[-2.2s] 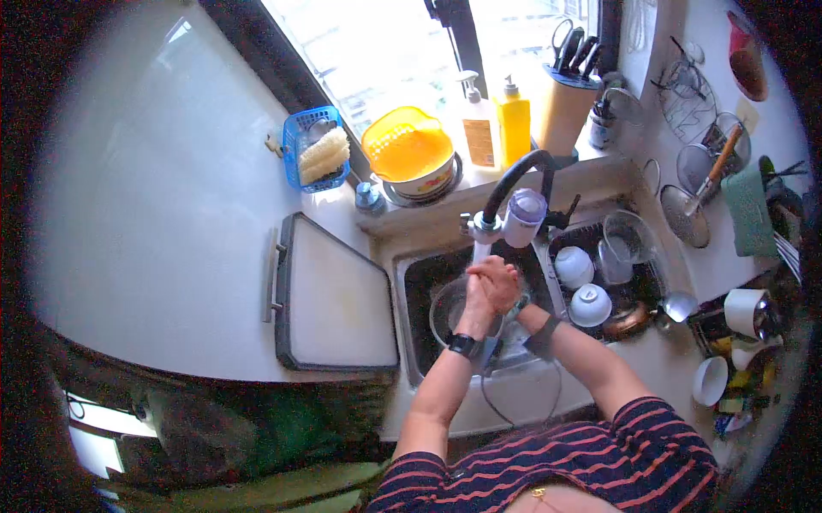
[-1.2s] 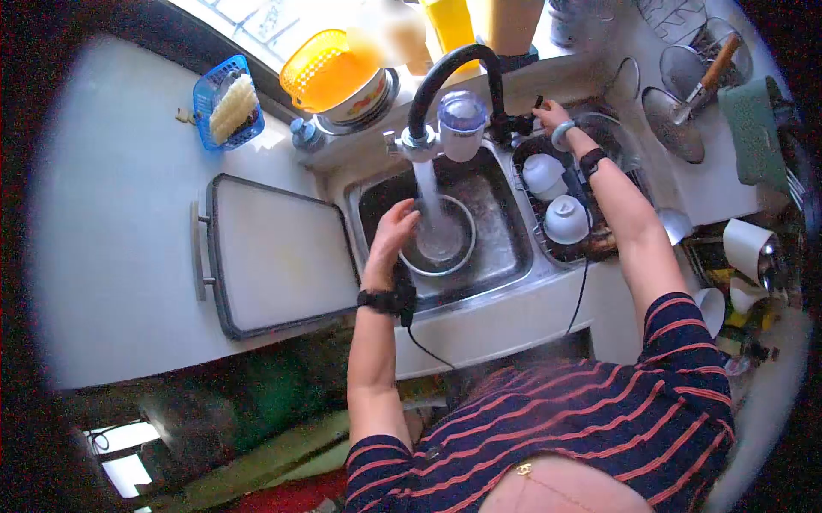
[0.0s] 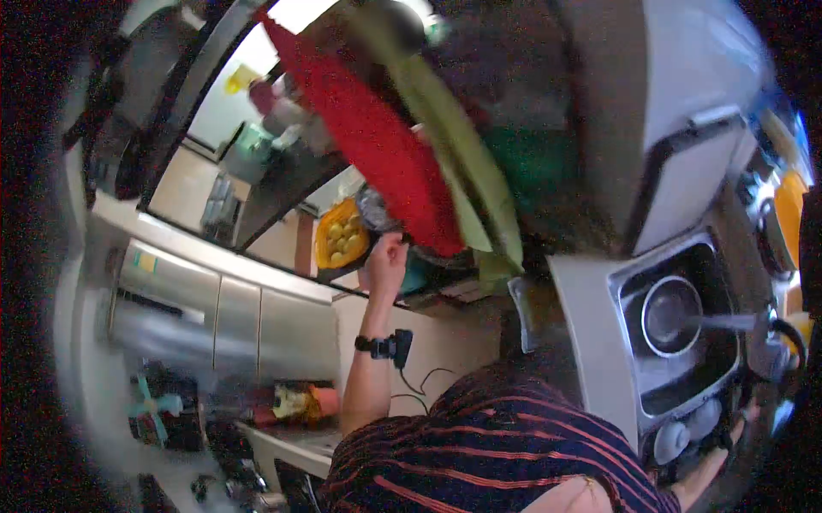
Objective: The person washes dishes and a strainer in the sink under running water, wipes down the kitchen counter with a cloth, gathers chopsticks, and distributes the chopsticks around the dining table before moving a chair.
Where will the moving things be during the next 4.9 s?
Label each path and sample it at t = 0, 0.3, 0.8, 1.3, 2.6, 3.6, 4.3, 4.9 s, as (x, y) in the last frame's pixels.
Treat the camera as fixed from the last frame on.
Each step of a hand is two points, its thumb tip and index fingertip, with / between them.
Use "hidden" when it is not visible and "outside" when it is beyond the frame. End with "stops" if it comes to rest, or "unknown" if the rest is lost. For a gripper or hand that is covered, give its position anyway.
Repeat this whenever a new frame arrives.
red towel: (375, 144) (377, 143) (403, 118) (422, 120) (354, 186) (308, 211) (291, 227) (396, 164)
left hand: (412, 242)/(404, 232) (406, 199)/(377, 182) (466, 258)/(472, 242) (481, 293)/(489, 274) (403, 291)/(419, 272) (383, 341)/(395, 302) (366, 295)/(395, 281) (463, 287)/(472, 275)
right hand: (734, 394)/(741, 392) (729, 388)/(739, 384) (473, 299)/(497, 258) unknown

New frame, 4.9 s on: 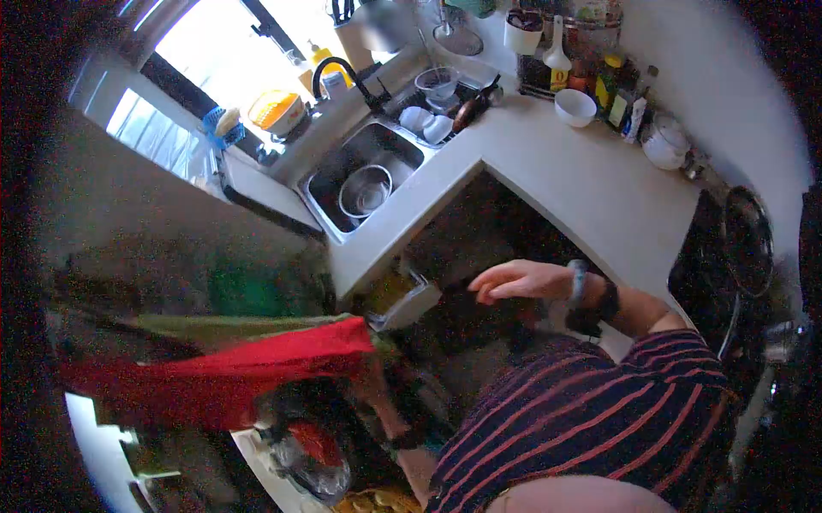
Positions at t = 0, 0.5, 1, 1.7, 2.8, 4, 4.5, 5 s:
green striped cloth: hidden hidden (313, 269) (460, 148) (495, 150) (541, 126) (470, 140) (358, 229)
left hand: (382, 361)/(369, 358) (385, 274)/(382, 271) (327, 276)/(314, 277) (468, 153)/(462, 150) (503, 157)/(497, 142) (547, 139)/(553, 127) (473, 143)/(472, 130) (361, 221)/(358, 217)
right hand: (493, 295)/(473, 288) (563, 185)/(549, 184) (599, 169)/(592, 169) (610, 200)/(603, 197) (654, 250)/(651, 245) (610, 190)/(605, 187) (606, 179)/(603, 180) (575, 152)/(569, 150)

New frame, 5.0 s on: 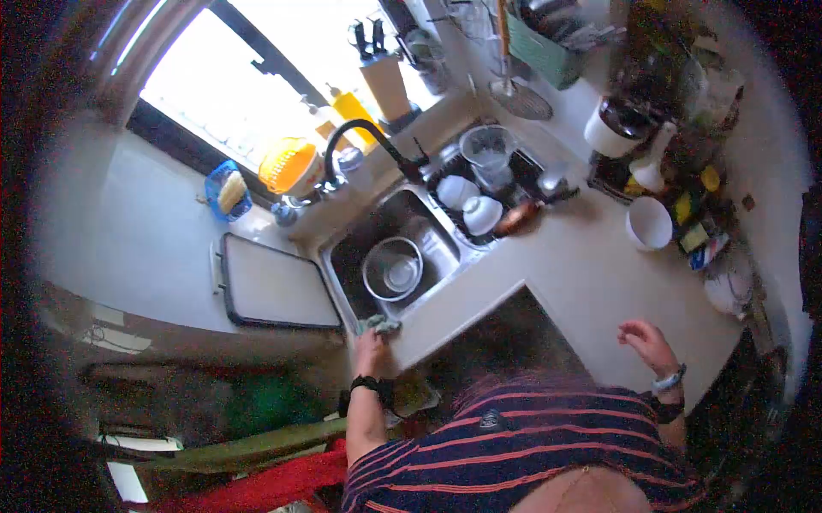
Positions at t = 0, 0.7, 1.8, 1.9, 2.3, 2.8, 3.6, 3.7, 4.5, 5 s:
green striped cloth: (378, 327) (272, 172) (317, 102) (317, 102) (317, 102) (317, 102) hidden hidden hidden hidden
black frying pan: (758, 405) (758, 405) (758, 405) (758, 405) (758, 405) (758, 405) (758, 405) (758, 405) (752, 390) (737, 390)
left hand: (380, 329)/(378, 320) (242, 161)/(252, 153) (420, 206)/(432, 194) (441, 185)/(447, 178) (473, 120)/(473, 122) (485, 121)/(496, 121) (475, 101)/(480, 97) (478, 110)/(482, 102) (671, 458)/(688, 452) outside
right hand: (628, 333)/(623, 325) (608, 285)/(603, 279) (580, 280)/(577, 273) (579, 282)/(576, 277) (602, 312)/(603, 310) (603, 331)/(602, 327) (606, 354)/(609, 349) (608, 362)/(611, 355) (688, 499)/(698, 499) unknown

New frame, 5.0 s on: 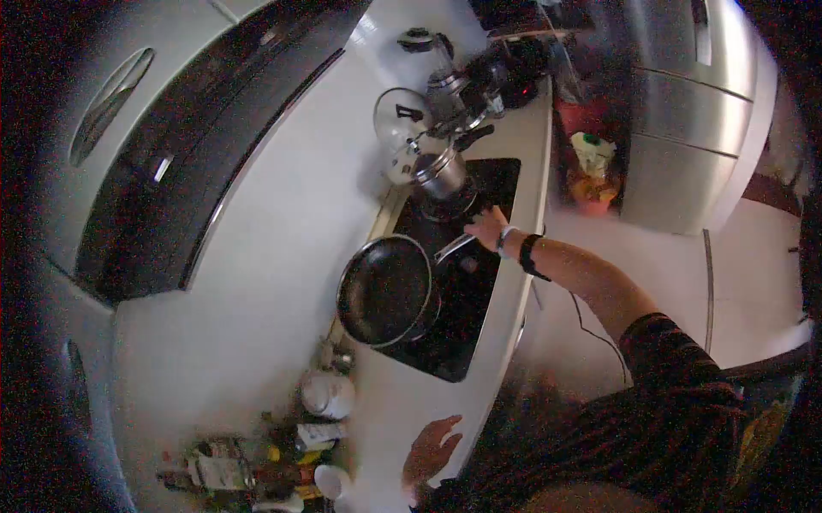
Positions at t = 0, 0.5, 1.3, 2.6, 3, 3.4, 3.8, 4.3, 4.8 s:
black frying pan: (385, 291) (351, 242) stops
left hand: (459, 436)/(458, 418) (502, 355)/(504, 342) (604, 249)/(605, 228) (680, 280)/(681, 299) (647, 318)/(645, 343) (597, 393)/(585, 410) (569, 481)/(558, 484) (549, 510)/(537, 509) outside
right hand: (475, 234)/(473, 231) (449, 204)/(441, 196) (704, 231)/(700, 218) (631, 299)/(632, 308) (578, 349)/(579, 358) (523, 389)/(523, 402) (441, 431)/(424, 440) (442, 424)/(422, 428) (388, 486)/(381, 489)

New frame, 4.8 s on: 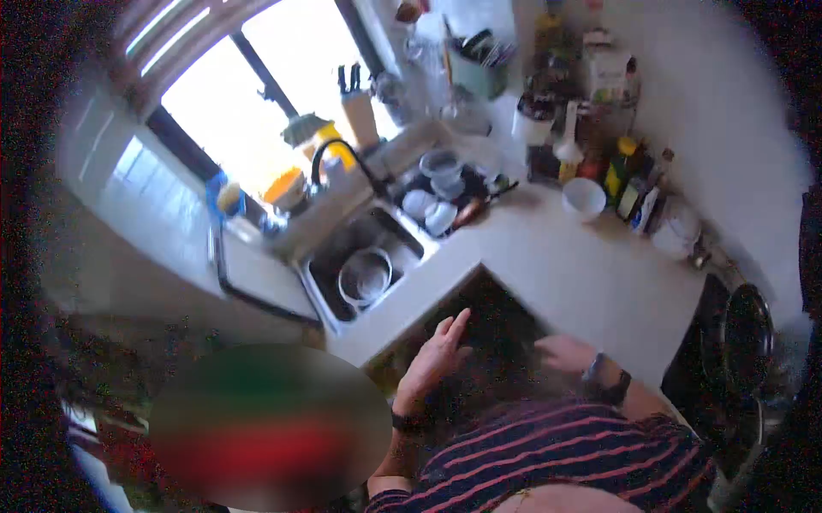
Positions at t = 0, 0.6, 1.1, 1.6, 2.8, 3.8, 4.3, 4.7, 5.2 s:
black chopsticks: hidden (459, 14) outside (563, 144) (640, 194) (662, 183) (669, 184) (673, 187) (673, 168)
bunch of metal chopsticks: hidden hidden hidden hidden (558, 124) (624, 149) (628, 149) (632, 151) (635, 134)
left hand: (470, 365)/(471, 328) (453, 52)/(447, 44) (441, 0)/(451, 1) (567, 150)/(573, 157) (543, 95)/(547, 101) (511, 34)/(510, 29) (520, 64)/(520, 50) (519, 53)/(520, 47) (471, 25)/(473, 21)
right hand: (549, 373)/(543, 355) (576, 332)/(571, 312) (573, 292)/(577, 274) (529, 206)/(538, 197) (608, 180)/(602, 166) (620, 196)/(604, 203) (628, 197)/(611, 204) (627, 200)/(612, 202) (625, 179)/(610, 183)

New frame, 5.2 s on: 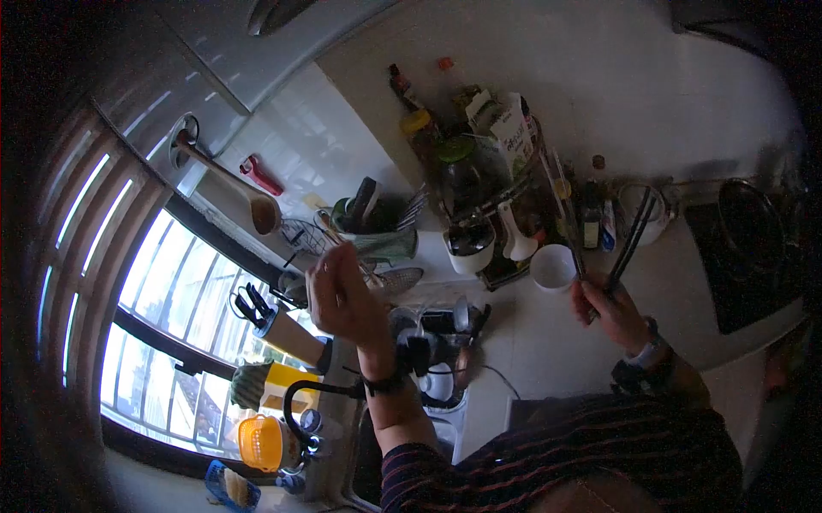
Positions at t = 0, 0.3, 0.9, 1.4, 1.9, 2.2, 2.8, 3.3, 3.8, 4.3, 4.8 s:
black chopsticks: (629, 244) (584, 286) (626, 271) (636, 270) (645, 266) (646, 265) (652, 266) (697, 296) hidden hidden hidden
bunch of metal chopsticks: (566, 224) (521, 298) (554, 265) (563, 261) (573, 256) (573, 252) (578, 252) (661, 252) (798, 308) hidden hidden
second bunch of metal chopsticks: hidden hidden (388, 255) (388, 253) (337, 239) (393, 258) (394, 242) (410, 317) (707, 362) hidden hidden
left hand: (347, 251)/(346, 245) (485, 258)/(490, 258) (411, 228)/(408, 214) (413, 223)/(411, 213) (347, 247)/(336, 238) (411, 231)/(397, 222) (405, 221)/(404, 209) (369, 338)/(364, 329) (700, 359)/(692, 347) unknown
right hand: (586, 280)/(574, 293) (548, 313)/(536, 323) (588, 309)/(577, 323) (595, 307)/(584, 320) (604, 302)/(594, 315) (605, 299)/(594, 312) (610, 297)/(599, 310) (671, 298)/(663, 310) unknown

